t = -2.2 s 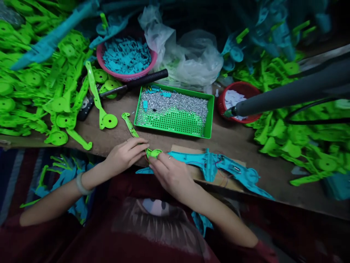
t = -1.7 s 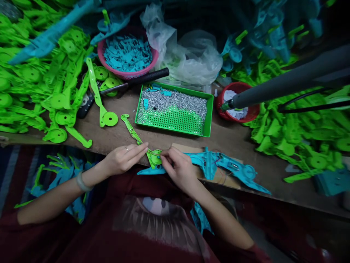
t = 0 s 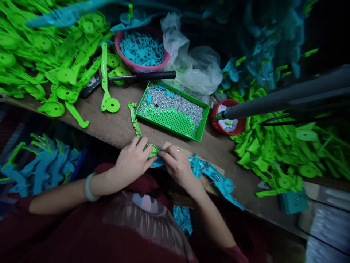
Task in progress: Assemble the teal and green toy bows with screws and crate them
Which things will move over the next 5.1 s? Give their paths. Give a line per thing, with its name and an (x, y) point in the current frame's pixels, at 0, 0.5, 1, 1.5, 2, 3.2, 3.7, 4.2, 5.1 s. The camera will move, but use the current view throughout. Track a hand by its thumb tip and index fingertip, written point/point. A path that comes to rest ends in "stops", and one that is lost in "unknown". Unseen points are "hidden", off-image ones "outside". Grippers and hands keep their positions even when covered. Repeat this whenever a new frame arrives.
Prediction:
teal toy bow body: (195, 164) (177, 153) (176, 149) (171, 154) (182, 157) hidden hidden (187, 154) (189, 156)
green bow limb half, hollow side: (137, 128) (119, 118) (119, 115) (122, 113) (124, 117) hidden hidden (129, 114) (132, 126)
translucent plastic blade insert: hidden hidden hidden hidden hidden hidden hidden (308, 232) (128, 125)
left hand: (154, 157)/(149, 152) (133, 142)/(134, 140) (139, 144)/(141, 145) (139, 143)/(139, 147) (142, 147)/(148, 143) unknown
right hand: (163, 157)/(157, 155) (151, 147)/(142, 145) (153, 147)/(145, 143) (163, 150)/(154, 145) (163, 152)/(161, 151) outside/(339, 70) (317, 58)/(327, 59) (327, 262)/outside (137, 159)/(144, 128)

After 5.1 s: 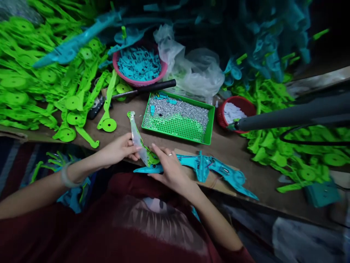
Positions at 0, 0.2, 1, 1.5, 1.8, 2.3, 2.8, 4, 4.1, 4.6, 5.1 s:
teal toy bow body: (201, 164) (203, 163) (206, 166) (203, 168) (202, 170) (204, 180) (197, 174) (201, 170) (204, 168) (210, 155) (216, 158)
green bow limb half, hollow side: (141, 143) (143, 138) (144, 145) (140, 148) (138, 146) hidden hidden (138, 142) (135, 138) (137, 140) (137, 140)
translucent plastic blade insert: (137, 140) (134, 139) (138, 147) (138, 147) (138, 147) (138, 147) (141, 143) (140, 148) (136, 145) hidden hidden
green bow limb cover with disc: (109, 101) (109, 101) (109, 101) (109, 101) (108, 106) (135, 140) (146, 146) (145, 141) (141, 139) (134, 140) (133, 139)
left hand: (143, 148)/(139, 145) (143, 149)/(138, 146) (141, 123)/(129, 130) (97, 129)/(95, 128) (111, 126)/(104, 110) (145, 166)/(143, 155) (147, 179)/(145, 158) (138, 165)/(134, 150) (136, 155)/(130, 137) (145, 151)/(145, 149) (128, 130)/(132, 126)
right hand: (150, 172)/(153, 143) (151, 171)/(153, 143) (154, 170)/(146, 158) (153, 172)/(145, 158) (153, 171)/(144, 159) (145, 175)/(138, 155) (155, 172)/(150, 157) (157, 165)/(158, 158) (157, 165)/(159, 159) (159, 166)/(159, 158) (147, 159)/(150, 159)

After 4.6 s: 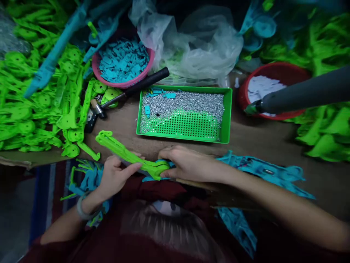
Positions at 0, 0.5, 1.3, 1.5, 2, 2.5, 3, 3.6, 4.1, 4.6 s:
teal toy bow body: (225, 160) (233, 165) (235, 159) (235, 160) (229, 158) (217, 166) (213, 164) (200, 160) (205, 164) (181, 166)
translucent plastic blade insert: hidden hidden hidden hidden (125, 159) (132, 152) (139, 148) (140, 147) stops
green bow limb cover with disc: (127, 152) (123, 152) (127, 152) (127, 154) (131, 154) (139, 148) (146, 147) (147, 146) stops
gray hanging electric screwdriver: (306, 92) (306, 92) (306, 92) (306, 92) (306, 92) hidden (263, 103) (214, 119) (172, 233) hidden
left hand: (139, 163)/(140, 161) (108, 149)/(116, 142) (142, 163)/(141, 157) (142, 165)/(141, 158) (160, 171)/(156, 164) (142, 170)/(137, 177) (158, 180)/(170, 175) (161, 178)/(170, 173) (158, 180)/(162, 166) (158, 179)/(162, 167)
right hand: (159, 177)/(159, 168) (142, 173)/(147, 171) (162, 175)/(160, 161) (167, 174)/(165, 162) (163, 170)/(164, 165) (302, 136)/(340, 100) (192, 119)/(203, 101) (193, 128)/(197, 110) (158, 203)/(156, 185) unknown

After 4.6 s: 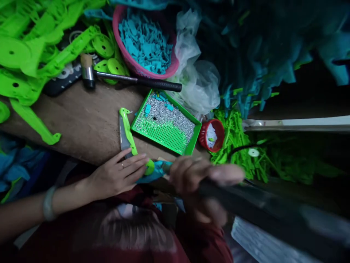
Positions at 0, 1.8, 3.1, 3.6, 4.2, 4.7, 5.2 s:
teal toy bow body: (163, 169) (148, 180) (184, 168) (159, 179) (172, 171) (181, 186) (169, 225)
translucent plastic blade insert: (124, 139) (125, 143) (123, 148) (125, 152) (95, 126) (127, 160) (144, 162)
green bow limb cover with disc: (130, 139) (131, 140) (129, 144) (131, 150) (104, 123) (132, 158) (145, 164)
gray hanging electric screwdriver: hidden (236, 194) (267, 129) hidden (333, 159) outside outside
left hand: (139, 179)/(147, 167) (136, 181)/(144, 174) (144, 182)/(156, 172) (144, 187)/(154, 177) (126, 183)/(138, 164) (163, 180)/(180, 174) (146, 202)/(166, 211)

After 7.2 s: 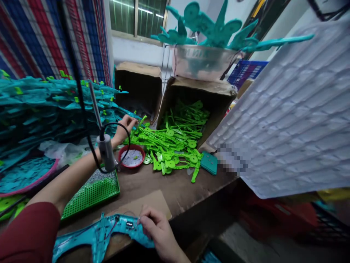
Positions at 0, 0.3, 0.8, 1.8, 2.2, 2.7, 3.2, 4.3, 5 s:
teal toy bow body: (102, 234) (97, 244) (97, 241) (60, 256) (81, 244) (81, 243) (86, 241) (85, 248) (82, 250)
green bow limb half with hooked tip: hidden hidden (129, 123) (81, 239) outside outside outside (71, 235) (74, 219)
left hand: (133, 122)/(135, 125) (137, 150)/(136, 145) (128, 140)/(123, 142) outside/(95, 249) outside outside outside (60, 256)/outside (60, 245)/(70, 238)
right hand: (141, 216)/(141, 227) (125, 219)/(121, 224) (135, 229)/(128, 236) (74, 256)/(79, 260) outside outside outside (92, 208)/(95, 211) (102, 232)/(98, 237)

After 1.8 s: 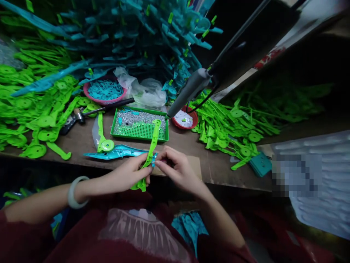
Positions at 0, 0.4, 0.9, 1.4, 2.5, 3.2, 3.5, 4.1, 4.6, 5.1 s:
teal toy bow body: (143, 154) (150, 155) (150, 155) (151, 155) (151, 159) (149, 158) (149, 159) (159, 161) (149, 154) (149, 154)
green bow limb half with hooked tip: (151, 152) (137, 188) (138, 188) (138, 188) (143, 147) (143, 137) (147, 134) (161, 146) (158, 154) (159, 154)
left hand: (155, 167)/(159, 163) (150, 193)/(150, 194) (151, 196)/(150, 193) (159, 195)/(150, 194) (136, 154)/(133, 160) (136, 148)/(138, 147) (147, 144)/(148, 149) (160, 161)/(167, 156) (164, 160)/(162, 168) (162, 157)/(153, 171)
right hand: (155, 159)/(157, 163) (152, 177)/(149, 177) (150, 179)/(153, 180) (152, 181)/(153, 180) (161, 137)/(159, 140) (173, 156)/(169, 158) (156, 175)/(153, 176) (172, 157)/(166, 153) (171, 150)/(169, 153) (166, 155)/(165, 153)

